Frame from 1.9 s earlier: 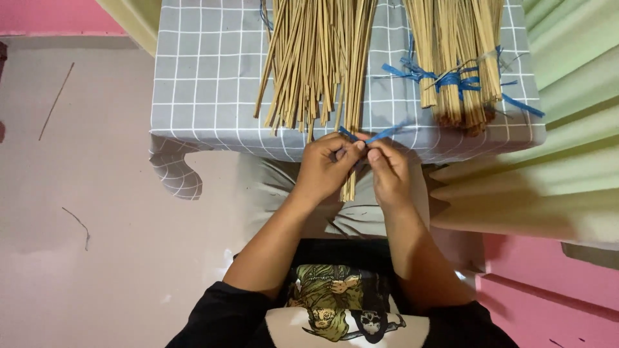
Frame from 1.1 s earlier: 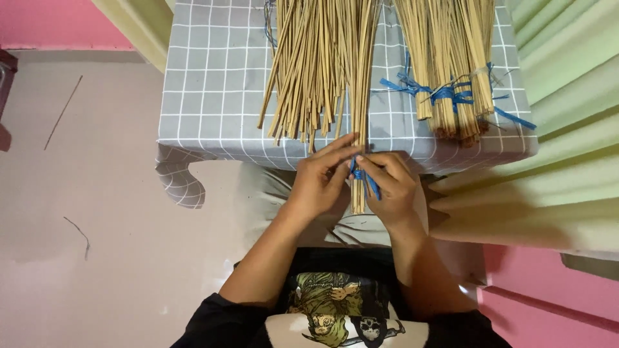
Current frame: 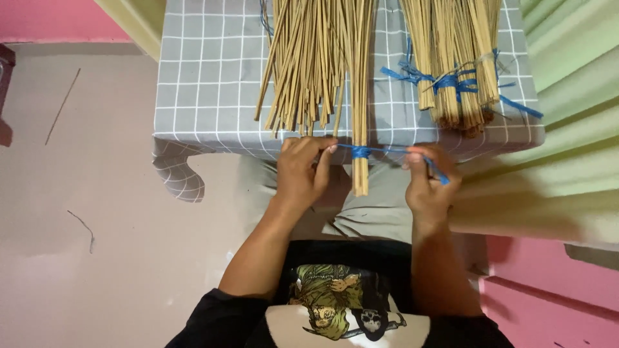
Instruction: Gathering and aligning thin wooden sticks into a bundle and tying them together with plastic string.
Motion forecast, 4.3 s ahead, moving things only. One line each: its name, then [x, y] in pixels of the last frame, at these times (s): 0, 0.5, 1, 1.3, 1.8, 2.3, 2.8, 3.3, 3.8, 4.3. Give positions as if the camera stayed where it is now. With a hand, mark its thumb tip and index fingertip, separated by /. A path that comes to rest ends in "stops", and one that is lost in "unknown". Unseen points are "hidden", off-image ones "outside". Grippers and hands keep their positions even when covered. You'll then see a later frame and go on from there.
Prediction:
tied bundle of wooden sticks: [361, 82] [368, 64] [433, 35] outside [455, 20] stops
blue plastic string: [361, 152] [375, 154] [458, 153] [480, 68] [460, 77] stops
untied bunch of wooden sticks: hidden hidden hidden hidden hidden [270, 36] [266, 12] outside outside outside
left hand: [331, 149]/[336, 146] [362, 163]/[367, 155] [330, 171]/[335, 168] [313, 186]/[320, 183] [322, 179]/[328, 174] [294, 67]/[269, 92] [270, 66]/[264, 63] [255, 28]/[258, 46] outside outside
right hand: [411, 152]/[406, 152] [370, 168]/[383, 140] [458, 171]/[473, 133] [457, 90]/[477, 56] [446, 125]/[485, 98] [404, 188]/[423, 165] [393, 189]/[408, 167] [373, 102]/[379, 83] outside outside

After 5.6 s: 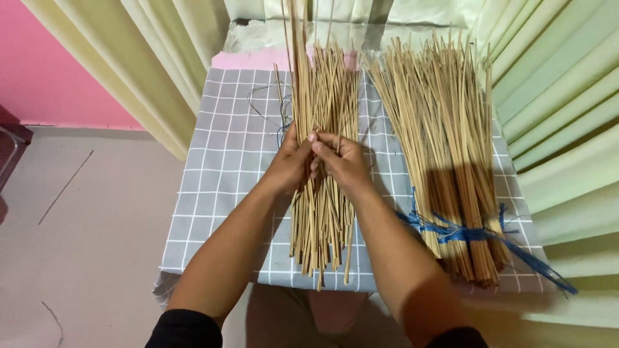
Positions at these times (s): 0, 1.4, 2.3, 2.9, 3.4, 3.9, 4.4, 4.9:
untied bunch of wooden sticks: [303, 102] [310, 109] [327, 115] [332, 117] [338, 117] [340, 118] [344, 118] [348, 118]
left hand: [310, 138]/[309, 123] [307, 133]/[317, 134] [326, 140]/[327, 148] [326, 146]/[322, 155] [329, 151]/[325, 156] [316, 132]/[315, 156] [329, 149]/[324, 148] [330, 148]/[325, 151]
right hand: [313, 143]/[312, 136] [347, 130]/[335, 133] [341, 129]/[338, 133] [341, 133]/[335, 140] [337, 131]/[335, 139] [348, 125]/[339, 132] [335, 132]/[332, 137] [343, 126]/[338, 141]

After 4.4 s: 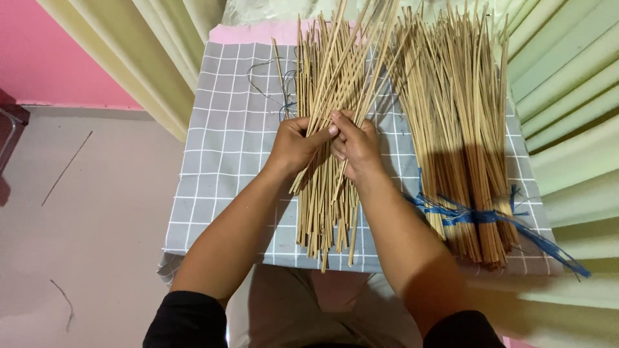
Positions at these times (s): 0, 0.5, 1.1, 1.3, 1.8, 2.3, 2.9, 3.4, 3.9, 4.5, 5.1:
untied bunch of wooden sticks: [348, 97] [353, 96] [361, 100] [372, 101] [377, 101] [385, 99] [397, 103] [382, 96] [373, 96] [543, 125] [468, 99]
left hand: [333, 129]/[328, 129] [333, 129]/[329, 132] [332, 129]/[330, 136] [332, 126]/[330, 139] [333, 126]/[327, 148] [334, 126]/[333, 144] [323, 112]/[332, 137] [342, 122]/[331, 157] [344, 136]/[333, 170] [341, 148]/[314, 152] [313, 121]/[308, 125]
right hand: [339, 112]/[336, 117] [348, 105]/[342, 121] [349, 106]/[343, 117] [353, 110]/[350, 116] [350, 106]/[345, 116] [358, 101]/[348, 114] [376, 102]/[362, 106] [352, 102]/[346, 123] [356, 104]/[346, 111] [480, 118]/[465, 135] [410, 146]/[395, 159]

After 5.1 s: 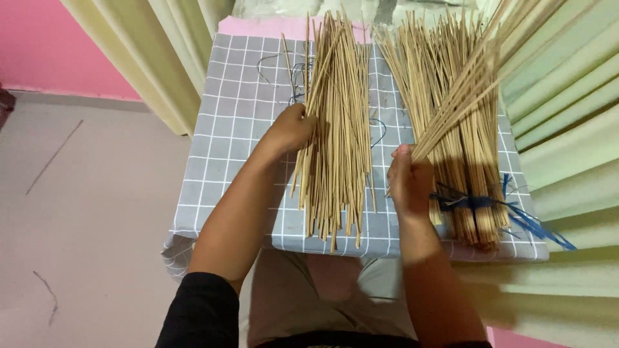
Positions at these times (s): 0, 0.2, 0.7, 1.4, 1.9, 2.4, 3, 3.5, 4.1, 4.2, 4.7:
untied bunch of wooden sticks: [459, 104] [458, 97] [456, 99] [397, 130] [388, 141] [412, 131] [409, 148] [390, 131] [372, 140] [388, 144] [391, 146]
left hand: [317, 120]/[311, 125] [307, 119]/[303, 118] [276, 101]/[274, 110] [344, 152]/[349, 156] [347, 173]/[346, 177] [342, 184]/[340, 184] [334, 175]/[337, 181] [339, 178]/[341, 191] [335, 184]/[340, 194] [331, 186]/[342, 194] [362, 229]/[371, 202]
right hand: [407, 146]/[392, 158] [407, 146]/[391, 158] [407, 146]/[391, 156] [347, 180]/[346, 174] [353, 195]/[357, 182] [359, 203]/[359, 197] [362, 200]/[352, 200] [346, 210]/[341, 207] [335, 224]/[336, 230] [345, 221]/[342, 228] [357, 228]/[350, 237]

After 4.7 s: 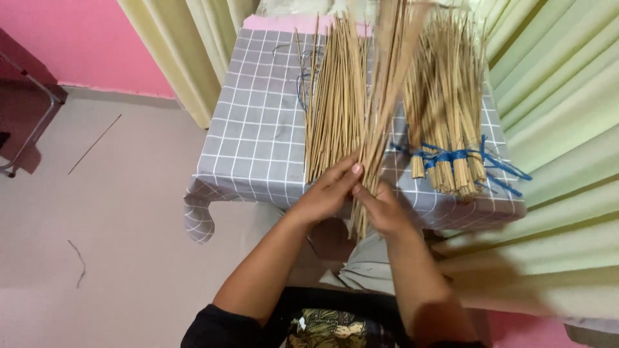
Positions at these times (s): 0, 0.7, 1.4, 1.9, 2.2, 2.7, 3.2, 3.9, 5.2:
untied bunch of wooden sticks: [384, 102] [401, 90] [397, 74] [412, 90] [450, 92] [409, 86] [416, 89] [416, 92] [426, 94]
left hand: [356, 166]/[366, 150] [320, 150]/[307, 153] [281, 122]/[276, 131] [347, 161]/[354, 176] [340, 160]/[346, 179] [344, 164]/[351, 186] [344, 171]/[348, 191] [346, 170]/[346, 197] [340, 174]/[341, 205]
right hand: [355, 177]/[349, 186] [377, 137]/[380, 160] [378, 131]/[377, 149] [362, 141]/[356, 145] [381, 140]/[377, 140] [359, 148]/[354, 154] [356, 153]/[354, 155] [351, 155]/[350, 157] [351, 153]/[349, 157]

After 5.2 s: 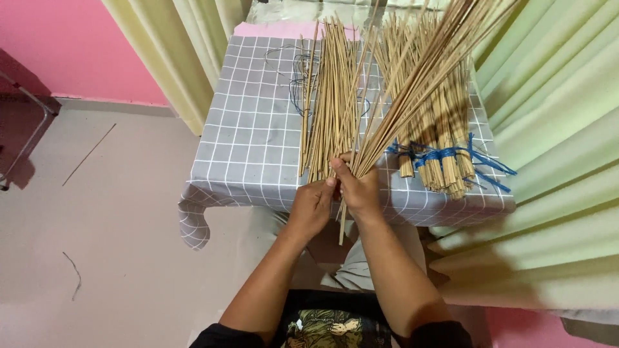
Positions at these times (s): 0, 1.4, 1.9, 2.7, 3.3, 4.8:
untied bunch of wooden sticks: [409, 97] [408, 88] [400, 82] [413, 100] [419, 103] [466, 93]
left hand: [330, 176]/[331, 206] [303, 147]/[292, 138] [311, 155]/[317, 155] [332, 173]/[340, 178] [338, 179]/[345, 176] [331, 183]/[329, 173]
right hand: [339, 156]/[339, 160] [369, 136]/[366, 150] [357, 138]/[351, 139] [345, 155]/[345, 153] [351, 155]/[351, 152] [403, 118]/[397, 123]

